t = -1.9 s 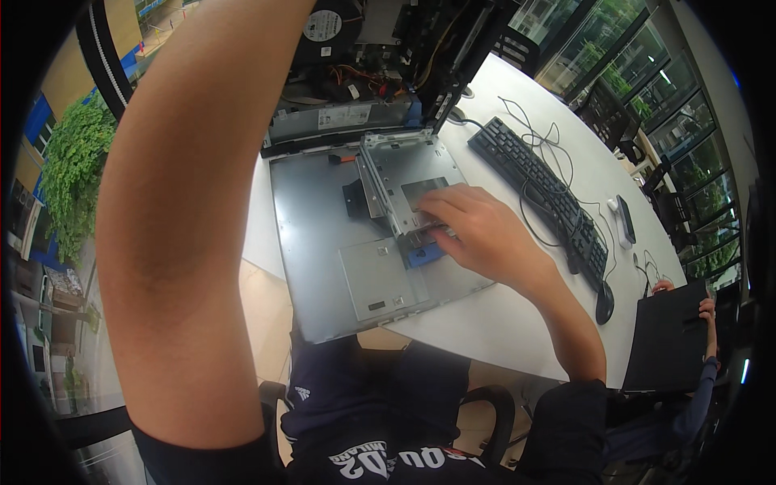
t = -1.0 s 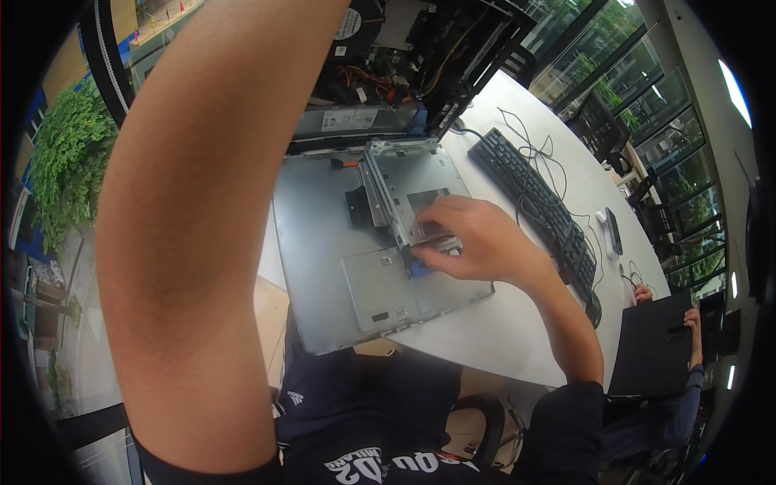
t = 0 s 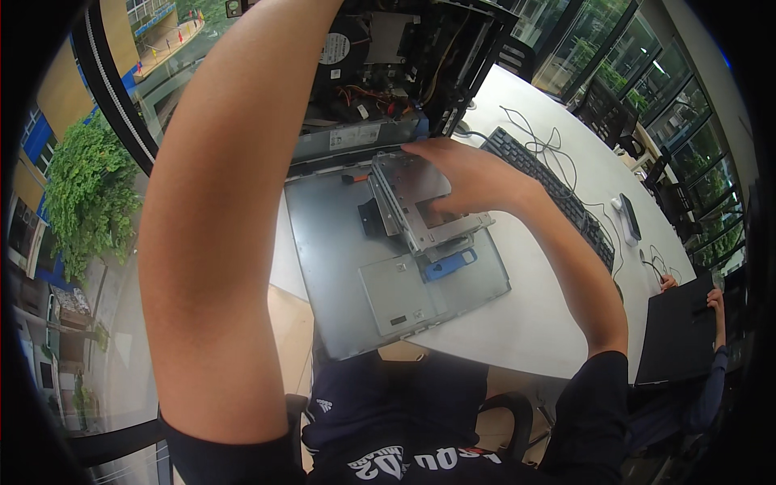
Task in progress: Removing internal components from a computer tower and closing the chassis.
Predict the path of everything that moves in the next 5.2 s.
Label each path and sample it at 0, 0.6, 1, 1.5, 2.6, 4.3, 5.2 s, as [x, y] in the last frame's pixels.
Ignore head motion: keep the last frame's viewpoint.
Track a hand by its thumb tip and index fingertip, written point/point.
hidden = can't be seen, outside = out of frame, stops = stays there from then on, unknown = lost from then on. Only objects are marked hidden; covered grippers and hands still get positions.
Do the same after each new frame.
metal drive cage with blue handle: [427, 204] [482, 189] [532, 144] [505, 165] [462, 168] [531, 155] [440, 218]
right hand: [440, 204]/[411, 144] [486, 183]/[468, 137] [533, 150]/[501, 143] [503, 159]/[483, 146] [470, 184]/[470, 128] [534, 153]/[505, 141] [451, 213]/[445, 159]

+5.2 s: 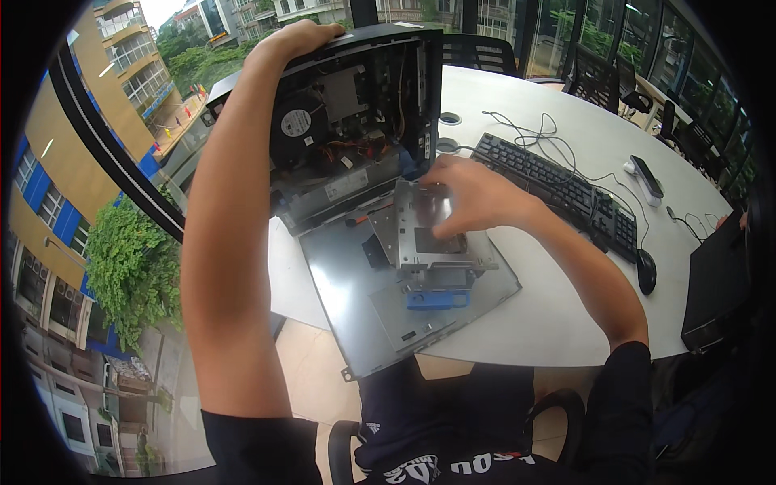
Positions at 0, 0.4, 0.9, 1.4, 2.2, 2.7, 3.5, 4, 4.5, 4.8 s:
metal drive cage with blue handle: [434, 236] [434, 237] [432, 232] [428, 230] [425, 140] [400, 111] [396, 93] stops
right hand: [442, 229]/[430, 182] [439, 229]/[407, 189] [468, 212]/[450, 212] [468, 204]/[450, 215] [485, 147]/[464, 145] [444, 114]/[426, 115] [430, 101]/[424, 109] [430, 101]/[419, 101] [424, 100]/[414, 93] [419, 100]/[409, 97]

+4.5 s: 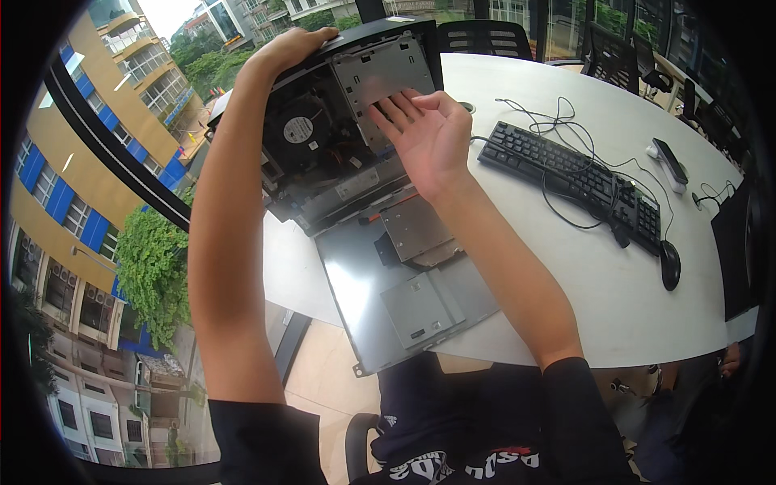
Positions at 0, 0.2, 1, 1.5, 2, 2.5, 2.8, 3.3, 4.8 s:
metal drive cage with blue handle: [383, 85] [383, 90] [385, 83] [383, 83] [382, 93] [370, 123] [366, 129] [379, 110] [378, 88]
left hand: [335, 33]/[321, 41] [336, 32]/[320, 43] [350, 94]/[325, 33] [351, 93]/[328, 33] [346, 90]/[327, 32] [348, 86]/[327, 45] [350, 86]/[327, 39] [354, 87]/[325, 40] [352, 92]/[321, 40]
right hand: [417, 97]/[408, 91] [413, 97]/[404, 95] [410, 102]/[405, 105] [410, 103]/[388, 97] [411, 130]/[411, 146] [400, 119]/[388, 127] [405, 115]/[394, 122] [444, 101]/[449, 99] [397, 128]/[436, 101]

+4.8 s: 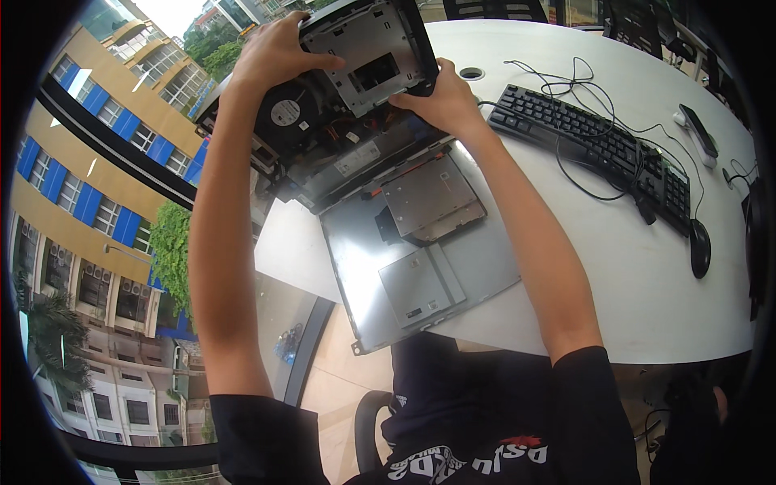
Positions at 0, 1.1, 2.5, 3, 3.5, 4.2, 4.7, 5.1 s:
metal drive cage with blue handle: [367, 61] [358, 70] [349, 81] [353, 76] [348, 79] [365, 61] [372, 58] [372, 55]
left hand: [339, 68]/[304, 22] [311, 72]/[293, 21] [290, 87]/[279, 33] [293, 85]/[281, 29] [288, 86]/[277, 29] [327, 70]/[300, 17] [333, 66]/[302, 16] [342, 65]/[303, 33]
right hand: [391, 99]/[434, 68] [688, 142]/[692, 136] [687, 142]/[705, 127] [691, 151]/[708, 130] [693, 150]/[709, 138] unknown

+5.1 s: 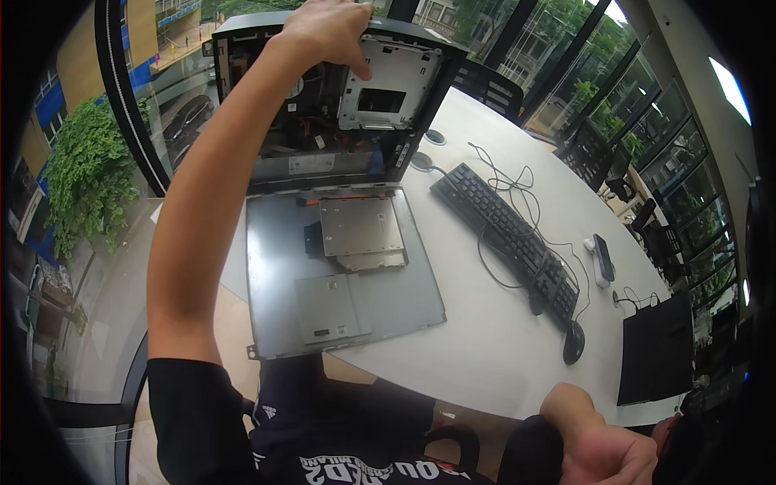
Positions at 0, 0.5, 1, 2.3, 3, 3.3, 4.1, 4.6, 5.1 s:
slim optical drive: [360, 232] [360, 232] [360, 232] [357, 232] [341, 200] [338, 181] [364, 98] [364, 95] [366, 91]
left hand: [358, 77]/[347, 26] [358, 79]/[346, 31] [358, 77]/[345, 32] [300, 254]/[322, 231] [290, 167]/[294, 162] [284, 158]/[291, 155] [318, 87]/[303, 85] [319, 86]/[314, 82] [323, 82]/[312, 74]

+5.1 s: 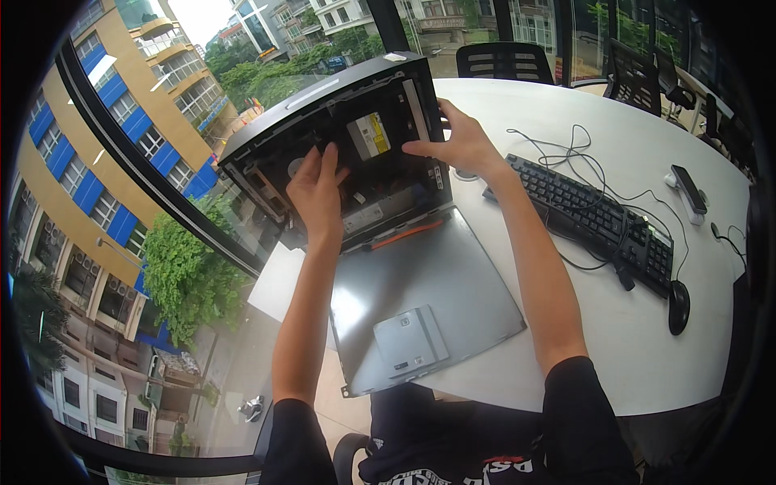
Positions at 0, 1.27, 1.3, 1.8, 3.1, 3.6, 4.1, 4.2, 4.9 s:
slim optical drive: [377, 135] [378, 131] [379, 132] [377, 127] [376, 127] [380, 123] [386, 122] [383, 126] [387, 137]
orange SATA cable: [405, 234] [405, 234] [405, 234] [405, 234] [405, 234] [405, 234] [405, 234] [405, 234] [411, 208]
left hand: [332, 147]/[325, 142] [330, 132]/[310, 121] [331, 124]/[310, 108] [345, 134]/[327, 73] [354, 110]/[327, 74] [357, 128]/[325, 77] [368, 139]/[351, 95] [388, 200]/[391, 183] [393, 237]/[397, 224]
right hand: [402, 151]/[426, 107] [400, 132]/[426, 114] [401, 133]/[426, 115] [400, 132]/[425, 116] [394, 136]/[415, 121] [402, 135]/[416, 123] [410, 127]/[426, 117] [413, 113]/[431, 100] [400, 186]/[429, 187]

